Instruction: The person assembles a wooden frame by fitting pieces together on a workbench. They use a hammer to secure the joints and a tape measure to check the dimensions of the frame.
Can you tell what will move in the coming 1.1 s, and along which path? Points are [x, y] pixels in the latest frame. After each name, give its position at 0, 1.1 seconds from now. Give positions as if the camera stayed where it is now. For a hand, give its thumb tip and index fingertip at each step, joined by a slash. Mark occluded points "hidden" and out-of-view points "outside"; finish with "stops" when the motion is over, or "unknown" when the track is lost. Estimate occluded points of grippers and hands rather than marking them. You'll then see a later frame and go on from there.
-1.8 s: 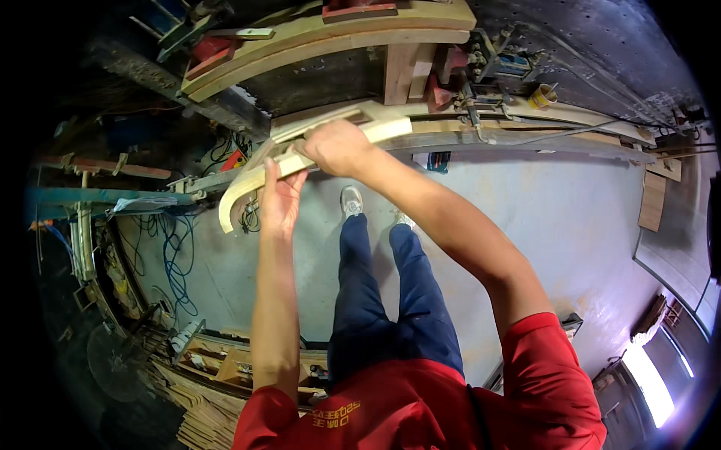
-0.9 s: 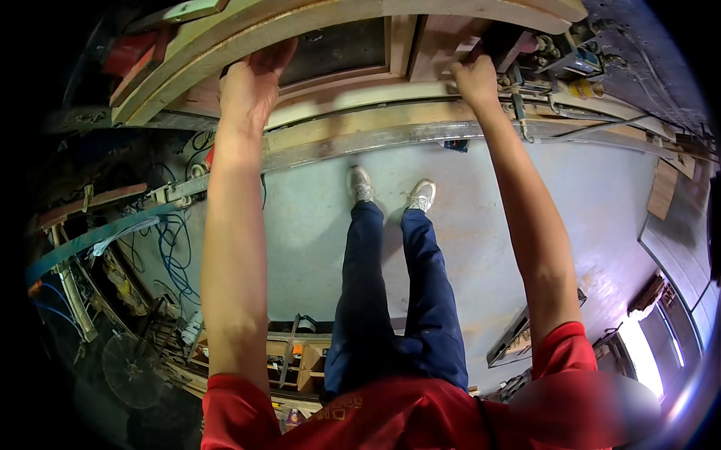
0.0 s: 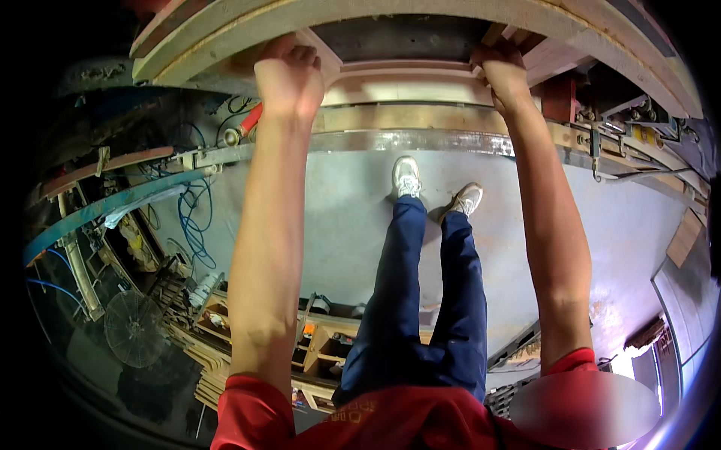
left hand: [286, 45]/[294, 36] [409, 261]/[405, 248]
right hand: [475, 47]/[475, 52] [562, 289]/[565, 275]

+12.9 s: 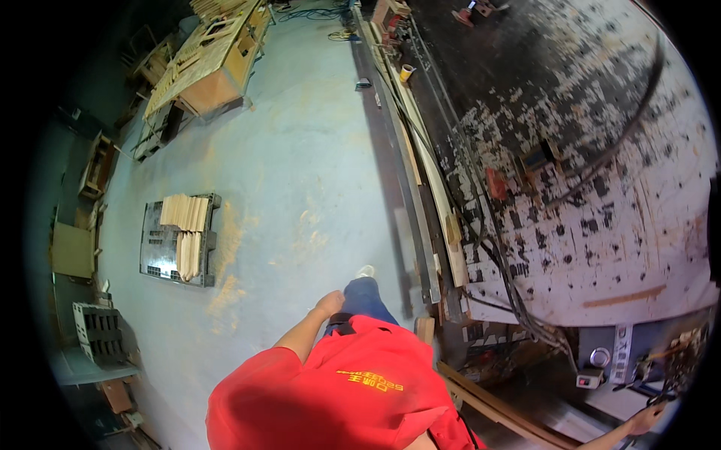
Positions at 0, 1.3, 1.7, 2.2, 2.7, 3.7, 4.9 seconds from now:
left hand: [341, 301]/[340, 301] [284, 146]/[285, 149] [280, 90]/[281, 95] [304, 74]/[296, 81] [304, 75]/[297, 81] [307, 74]/[299, 81] [312, 70]/[304, 75]

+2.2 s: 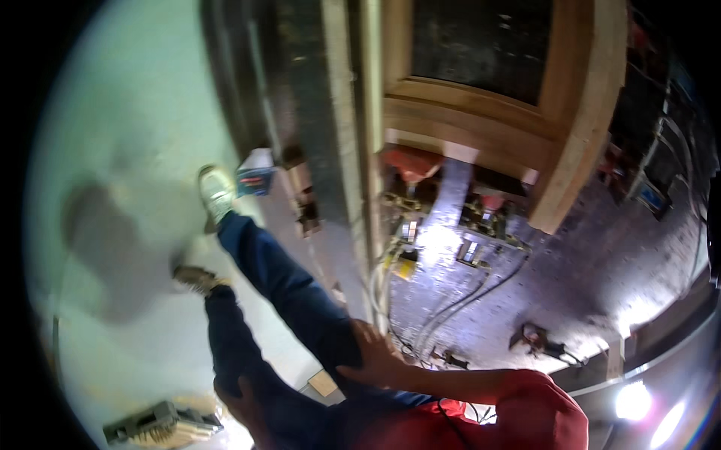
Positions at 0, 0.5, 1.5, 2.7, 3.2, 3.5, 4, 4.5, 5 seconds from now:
left hand: [241, 378]/[216, 377] [232, 373]/[210, 370] [236, 367]/[213, 367] [250, 367]/[223, 363] [249, 364]/[223, 363] [244, 367]/[217, 362] unknown
right hand: [340, 367]/[355, 319] [338, 367]/[352, 316] [342, 361]/[353, 311] [355, 353]/[365, 300] [355, 355]/[364, 303] [346, 358]/[357, 306] [331, 341]/[342, 298] [256, 149]/[268, 130] unknown

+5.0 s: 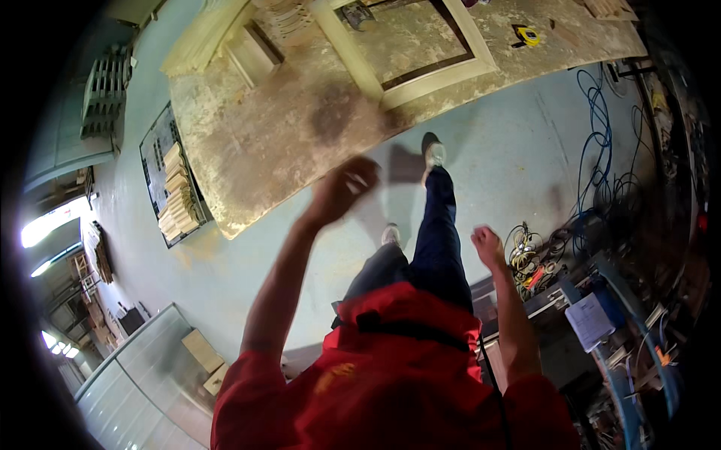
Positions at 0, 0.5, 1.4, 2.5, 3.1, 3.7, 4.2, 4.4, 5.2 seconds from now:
curved wooden frame: [403, 39] [399, 43] [295, 150] [274, 182] [268, 167] [268, 169] [221, 196] [239, 167] [255, 138]
left hand: [373, 191]/[375, 178] [358, 62]/[344, 72] [288, 216]/[276, 217] [295, 222]/[291, 232] [304, 203]/[304, 211] [259, 245]/[272, 232] [224, 266]/[242, 248] [212, 261]/[230, 248] [209, 218]/[222, 213]
right hand: [472, 234]/[475, 229] [485, 42]/[485, 46] [366, 97]/[380, 106] [274, 88]/[268, 85] [284, 82]/[276, 75] [301, 123]/[318, 96] [281, 104]/[286, 83] [287, 83]/[283, 72] [324, 51]/[326, 50]

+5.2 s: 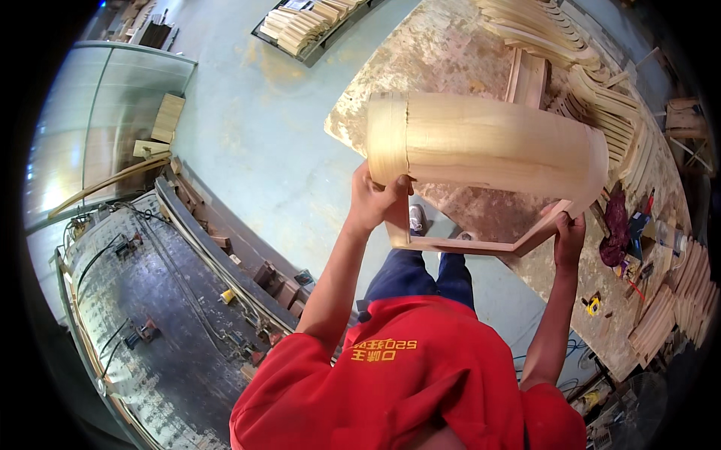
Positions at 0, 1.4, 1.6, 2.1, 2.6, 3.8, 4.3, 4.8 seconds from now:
curved wooden frame: [484, 180] [435, 135] [411, 128] [407, 128] [442, 150] [454, 160] [426, 163] [446, 158]
left hand: [406, 175]/[408, 175] [319, 143]/[335, 127] [295, 138]/[312, 121] [288, 140]/[305, 124] [346, 149]/[350, 150] [351, 137]/[383, 136] [329, 136]/[362, 122] [498, 110]/[497, 110]
right hand: [562, 212]/[559, 204] [528, 82]/[521, 86] [509, 80]/[501, 82] [500, 91]/[491, 91] [533, 77]/[518, 87] [563, 117]/[553, 116] [522, 137]/[519, 150] [502, 198]/[477, 193]

